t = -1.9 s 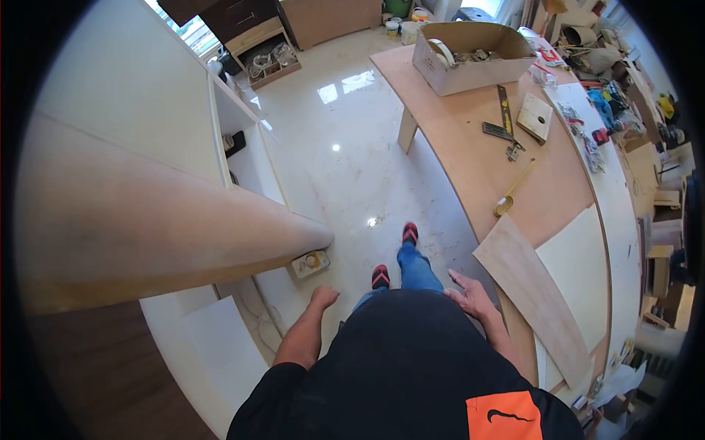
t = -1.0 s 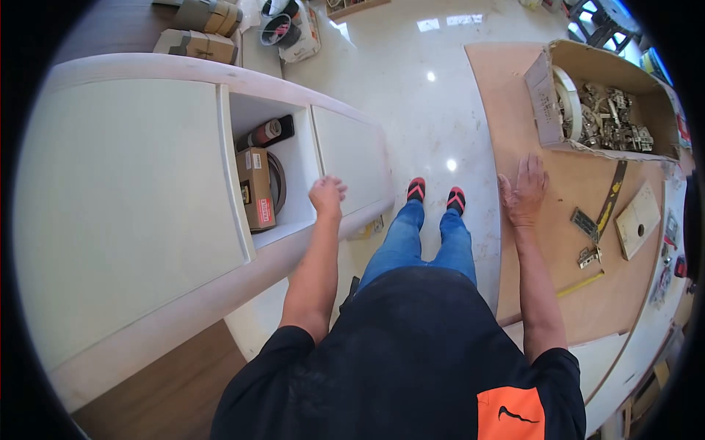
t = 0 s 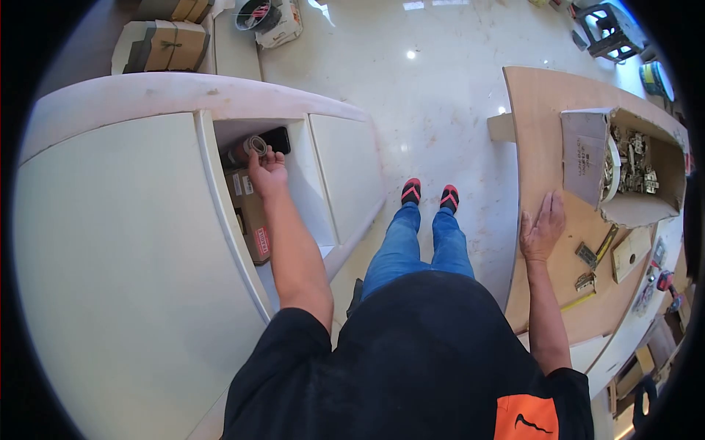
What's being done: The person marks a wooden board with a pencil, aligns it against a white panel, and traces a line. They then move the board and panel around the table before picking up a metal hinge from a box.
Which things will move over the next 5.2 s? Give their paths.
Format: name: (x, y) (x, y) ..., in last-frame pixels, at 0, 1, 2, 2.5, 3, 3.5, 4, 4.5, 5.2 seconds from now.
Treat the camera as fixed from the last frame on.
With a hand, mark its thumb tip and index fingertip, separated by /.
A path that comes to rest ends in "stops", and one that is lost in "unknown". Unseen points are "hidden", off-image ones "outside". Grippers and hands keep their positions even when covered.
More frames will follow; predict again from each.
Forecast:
small brown bottle: (245, 151) (248, 234) outside stops
left hand: (250, 151)/(255, 148) (243, 205)/(244, 212) (429, 220)/(420, 195) (438, 182)/(434, 172) (460, 189)/(457, 183) (481, 246)/(477, 239) (507, 321)/(508, 307) (583, 307)/(588, 294) (595, 286)/(603, 276)
right hand: (528, 211)/(551, 193) (529, 216)/(555, 198) (533, 227)/(558, 209) (487, 270)/(500, 257) (495, 290)/(506, 277) (482, 317)/(482, 306) (461, 337)/(455, 333) (411, 324)/(405, 322) (411, 306)/(402, 301)

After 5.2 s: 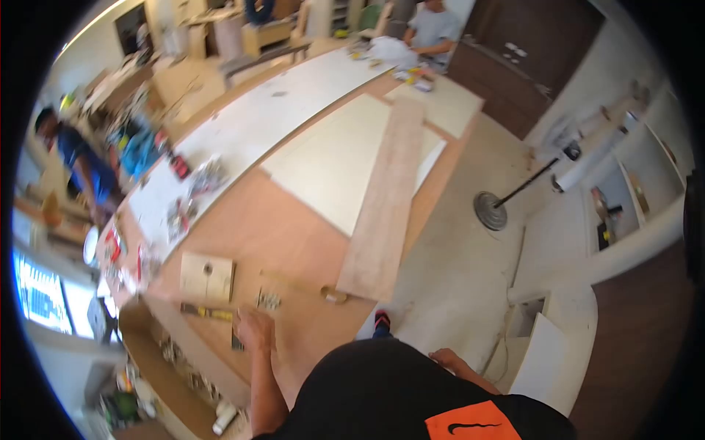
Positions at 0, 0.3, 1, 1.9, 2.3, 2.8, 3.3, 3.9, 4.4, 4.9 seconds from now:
metal cabinet hinge: (269, 299) (269, 300) (280, 300) (158, 351) hidden hidden hidden hidden hidden hidden
left hand: (257, 313)/(246, 311) (265, 301)/(259, 298) (270, 310)/(272, 305) (167, 351)/(167, 350) (159, 343)/(151, 336) (278, 323)/(276, 317) (285, 323)/(283, 317) (294, 322)/(291, 318) (254, 361)/(252, 356) (93, 266)/(94, 265)
right hand: (427, 357)/(431, 359) (417, 351)/(422, 353) (429, 353)/(433, 355) (424, 345)/(428, 347) (421, 342)/(425, 344) (421, 342)/(425, 344) (422, 345)/(426, 346) (415, 333)/(416, 333) (322, 285)/(320, 285) (274, 239)/(273, 220)

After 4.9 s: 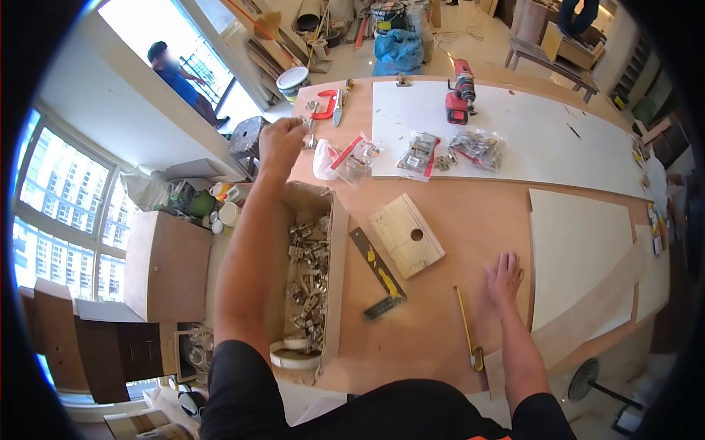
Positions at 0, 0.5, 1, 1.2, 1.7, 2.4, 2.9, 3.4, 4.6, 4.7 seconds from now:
utility knife: (338, 107) (338, 107) (332, 109) (330, 109) (331, 177) outside hidden hidden hidden hidden
long wooden board: (587, 311) (587, 311) (587, 311) (587, 311) (587, 311) (587, 311) (597, 326) (601, 301) (566, 293) (543, 293)
left hand: (303, 128)/(302, 125) (327, 119)/(324, 118) (324, 125)/(319, 127) (317, 107)/(310, 108) (273, 133)/(280, 114) (533, 430)/(529, 423) (554, 346)/(548, 335) (536, 335)/(523, 330) (515, 407)/(500, 407) (497, 398)/(483, 399)
right hand: (492, 271)/(506, 255) (491, 274)/(505, 259) (490, 266)/(506, 250) (491, 268)/(507, 252) (491, 272)/(511, 256) (536, 421)/(540, 411) (568, 401)/(563, 395) (598, 370)/(590, 367) (586, 288)/(570, 293) (569, 269)/(553, 275)

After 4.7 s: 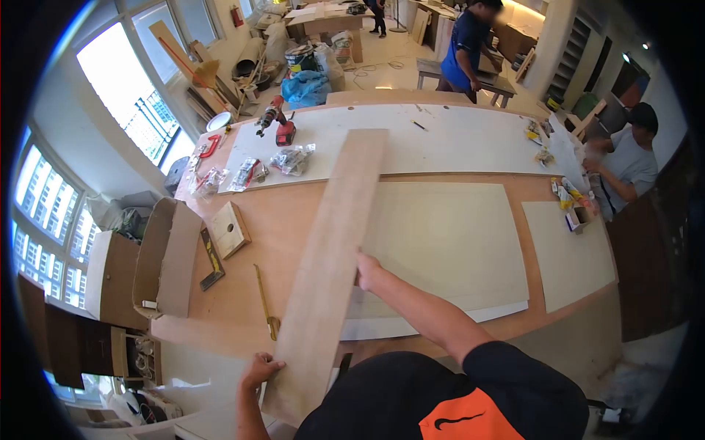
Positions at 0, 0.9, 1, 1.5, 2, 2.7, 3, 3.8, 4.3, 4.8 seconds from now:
utility knife: hidden (290, 341) (313, 343) (322, 347) (330, 354) (314, 353) (348, 362) (487, 370) (508, 368) (477, 375)
long wooden board: (328, 269) (288, 228) stops
cream-white laminate panel: (430, 249) (423, 246) (437, 235) (478, 246) (476, 256) (483, 274) (500, 278) (582, 285) (577, 277) (574, 287)
white laminate panel: (441, 320) (441, 320) (439, 316) (460, 323) hidden hidden hidden hidden (546, 340) (545, 333)
left hand: (282, 365)/(274, 365) (308, 298)/(302, 302) (329, 300)/(323, 304) (337, 321)/(330, 322) (331, 318)/(325, 321) (331, 318)/(324, 322) (366, 323)/(356, 328) (495, 332)/(488, 340) (513, 328)/(504, 336) (477, 340)/(469, 344)
right hand: (355, 245)/(341, 253) (511, 272)/(521, 273) (519, 272)/(531, 272) (518, 280)/(524, 284) (522, 279)/(521, 290) (538, 302)/(528, 310) (561, 302)/(552, 310) (603, 303)/(596, 309) (606, 297)/(600, 305) (608, 296)/(601, 306)

